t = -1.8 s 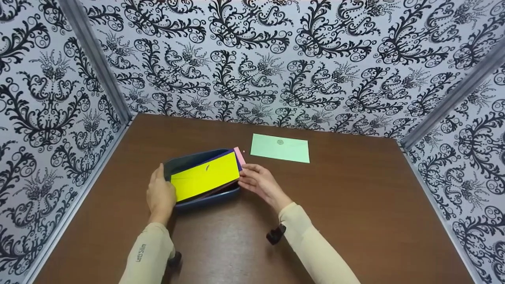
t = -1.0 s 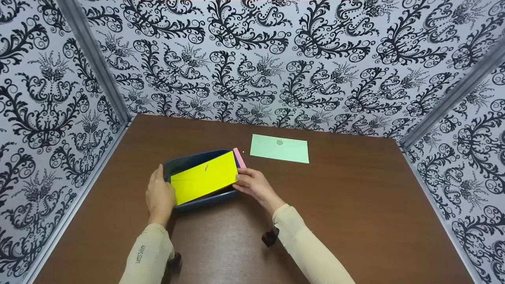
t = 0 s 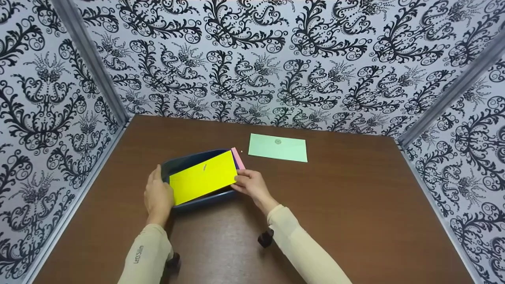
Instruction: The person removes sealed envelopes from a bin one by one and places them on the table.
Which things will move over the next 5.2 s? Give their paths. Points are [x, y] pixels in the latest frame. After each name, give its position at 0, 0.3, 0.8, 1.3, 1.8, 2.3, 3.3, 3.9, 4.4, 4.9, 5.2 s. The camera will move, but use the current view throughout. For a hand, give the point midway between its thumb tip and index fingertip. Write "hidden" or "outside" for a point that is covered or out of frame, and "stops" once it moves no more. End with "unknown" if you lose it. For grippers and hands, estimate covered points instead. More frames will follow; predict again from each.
yellow envelope: [204, 177] [204, 178] [204, 177] [206, 177] [209, 174] [212, 171] [218, 169] [225, 165] [233, 160] [243, 154] [251, 151]
right hand: [236, 177] [236, 177] [236, 177] [238, 177] [242, 175] [246, 174] [252, 172] [260, 169] [269, 166] [279, 164] [287, 162]

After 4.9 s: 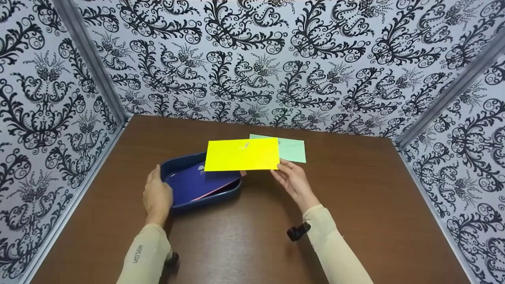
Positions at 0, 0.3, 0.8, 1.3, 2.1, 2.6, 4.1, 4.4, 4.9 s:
yellow envelope: [242, 155] [250, 151] [265, 151] [273, 155] [279, 162] [278, 170] stops
right hand: [278, 164] [286, 163] [299, 165] [306, 169] [312, 176] [310, 180] stops

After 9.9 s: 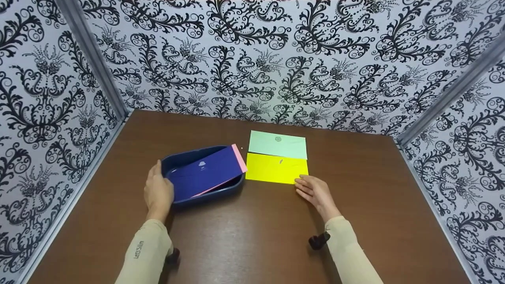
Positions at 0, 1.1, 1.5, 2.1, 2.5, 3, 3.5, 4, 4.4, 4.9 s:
right hand: [304, 178] [293, 176] [285, 175] [272, 172] [260, 170] [251, 168] [246, 169] [242, 168] [236, 169] [238, 174]

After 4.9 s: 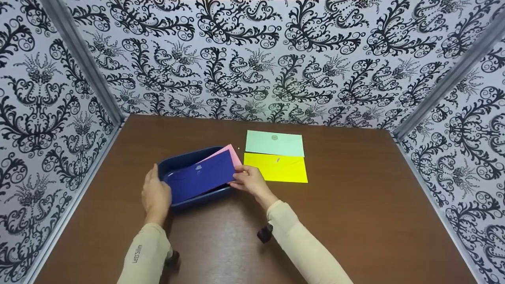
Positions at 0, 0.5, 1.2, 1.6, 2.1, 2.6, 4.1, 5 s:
dark blue envelope: [201, 177] [205, 176] [214, 176] [219, 175] [227, 175] [230, 175] [258, 183] [280, 185]
right hand: [235, 174] [240, 174] [248, 175] [254, 174] [264, 176] [268, 178] [297, 193] [318, 198]

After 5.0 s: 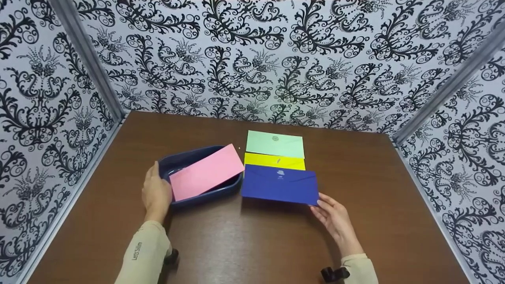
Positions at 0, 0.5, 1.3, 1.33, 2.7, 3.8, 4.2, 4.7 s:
dark blue envelope: [280, 185] [283, 188] [277, 195] [277, 195] [276, 198] stops
right hand: [317, 200] [319, 202] [315, 206] [315, 207] [315, 212] stops

